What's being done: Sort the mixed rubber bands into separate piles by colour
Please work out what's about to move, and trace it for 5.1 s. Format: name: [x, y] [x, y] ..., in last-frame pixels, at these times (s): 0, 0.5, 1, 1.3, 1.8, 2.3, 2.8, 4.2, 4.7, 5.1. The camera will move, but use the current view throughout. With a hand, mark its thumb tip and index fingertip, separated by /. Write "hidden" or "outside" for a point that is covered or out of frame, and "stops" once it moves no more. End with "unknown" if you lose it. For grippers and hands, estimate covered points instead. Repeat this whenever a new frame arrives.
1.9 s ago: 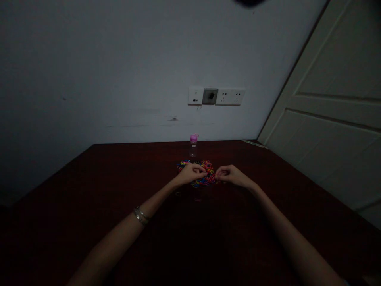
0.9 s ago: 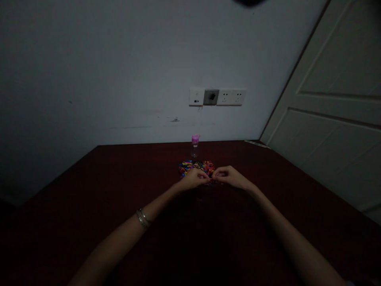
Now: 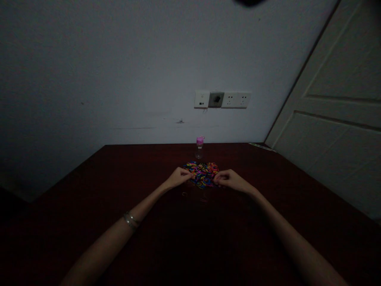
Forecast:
blue rubber band: hidden hidden hidden hidden hidden hidden [219, 186] [218, 198] [215, 199] [215, 199]
left hand: [194, 175]/[194, 180] [183, 166]/[185, 173] [183, 168]/[184, 174] [183, 168]/[184, 175] [187, 175]/[187, 176] stops
right hand: [215, 182]/[214, 183] [190, 191]/[185, 192] [186, 192]/[182, 197] [197, 180]/[191, 181] [226, 184]/[221, 184] [219, 190]/[219, 188] [221, 186]/[221, 188] [221, 201]/[219, 199] [224, 184]/[222, 180] [222, 183]/[223, 183]

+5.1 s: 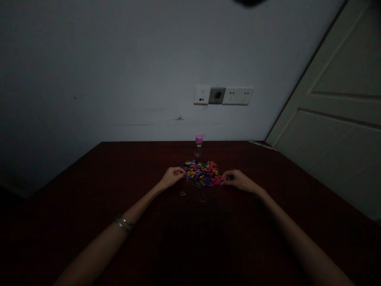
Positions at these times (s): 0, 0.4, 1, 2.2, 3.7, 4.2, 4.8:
pink rubber band: [221, 182] [221, 182] [203, 194] [203, 199] stops
left hand: [185, 174]/[186, 175] [186, 173]/[186, 175] [201, 191]/[201, 191] [181, 179]/[182, 180] [186, 179]/[186, 179] [188, 182]/[190, 181] [188, 182]/[189, 182]
right hand: [222, 183]/[222, 182] [223, 182]/[225, 182] [205, 193]/[207, 193] [219, 186]/[217, 185] [222, 180]/[221, 181] [222, 181]/[220, 182] [221, 183]/[220, 183]

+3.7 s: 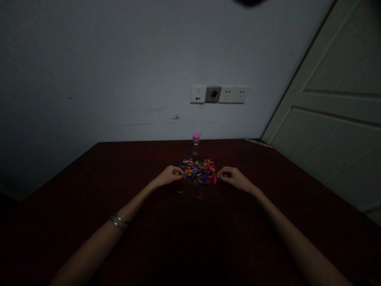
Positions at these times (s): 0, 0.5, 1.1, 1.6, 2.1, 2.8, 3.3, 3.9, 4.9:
yellow rubber band: hidden hidden hidden hidden [186, 180] [186, 186] [190, 189] [181, 191] [180, 190]
left hand: [184, 177]/[184, 177] [186, 180]/[187, 179] [186, 180]/[186, 180] [185, 179]/[185, 180] [183, 179]/[183, 181] [183, 186]/[182, 187] [186, 188]/[186, 190] [177, 190]/[177, 192] [179, 188]/[179, 190]

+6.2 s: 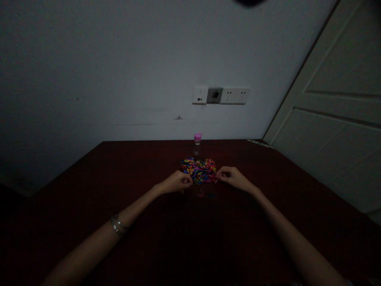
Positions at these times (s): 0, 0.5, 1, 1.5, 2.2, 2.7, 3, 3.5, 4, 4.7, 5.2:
blue rubber band: [193, 184] [221, 194] [218, 189] [226, 191] [211, 194] [211, 194] [211, 194] hidden hidden hidden hidden
yellow rubber band: hidden hidden hidden hidden [219, 174] [221, 172] [218, 169] [209, 175] [217, 175] [202, 187] [185, 194]
pink rubber band: hidden hidden hidden hidden hidden hidden hidden [206, 174] [203, 189] [201, 193] [201, 193]
left hand: [190, 185]/[191, 187] [221, 195]/[223, 195] [218, 189]/[219, 189] [226, 191]/[226, 189] [183, 156]/[182, 160] [183, 158]/[182, 162] [188, 160]/[187, 161] [207, 174]/[206, 176] [203, 185]/[203, 187] [192, 171]/[189, 175] [184, 163]/[184, 168]
right hand: [220, 177]/[217, 178] [226, 173]/[223, 173] [226, 174]/[223, 174] [227, 173]/[225, 173] [221, 176]/[220, 176] [223, 172]/[223, 174] [221, 171]/[220, 172] [212, 176]/[211, 178] [219, 176]/[219, 177] [207, 186]/[207, 188] [192, 192]/[187, 188]

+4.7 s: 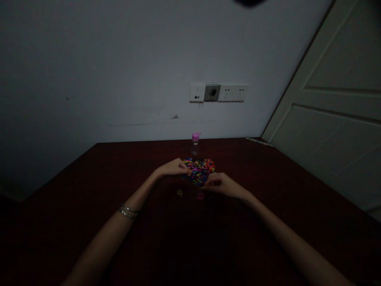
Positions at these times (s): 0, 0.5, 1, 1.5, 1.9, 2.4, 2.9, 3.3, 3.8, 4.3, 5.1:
yellow rubber band: [201, 188] [183, 196] stops
pink rubber band: hidden hidden [217, 179] [220, 180] [223, 179] [210, 185] [202, 194] stops
left hand: [190, 173]/[188, 176] [182, 164]/[182, 169] [179, 163]/[181, 168] [180, 164]/[181, 169] [180, 165]/[181, 169] [180, 166]/[181, 170] [182, 168]/[183, 171] [193, 182]/[193, 180] [195, 183]/[195, 182] [194, 178]/[194, 180] [183, 178]/[180, 181]
right hand: [207, 188]/[206, 189] [191, 195]/[186, 191] [219, 182]/[216, 177] [221, 183]/[216, 179] [222, 182]/[219, 179] [213, 187]/[212, 185] [208, 195]/[204, 191] [218, 180]/[214, 179] [219, 179]/[215, 179] [220, 178]/[216, 178] [221, 182]/[219, 178]

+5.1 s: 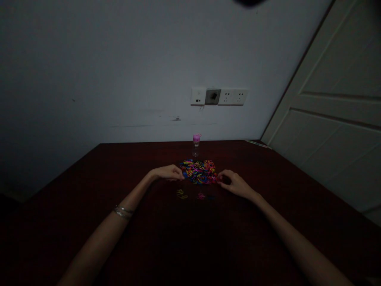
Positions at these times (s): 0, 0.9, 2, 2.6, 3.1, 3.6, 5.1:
black rubber band: hidden [213, 180] [229, 189] [224, 193] [229, 195] [229, 195] hidden
left hand: [184, 179]/[181, 182] [179, 164]/[177, 171] [179, 165]/[177, 171] [179, 165]/[177, 171] [179, 165]/[177, 171] [179, 165]/[176, 171] [184, 171]/[184, 171]
right hand: [221, 183]/[219, 179] [217, 183]/[213, 180] [234, 189]/[230, 190] [228, 192]/[224, 193] [243, 192]/[240, 192] [238, 193]/[234, 189] [219, 183]/[217, 180]

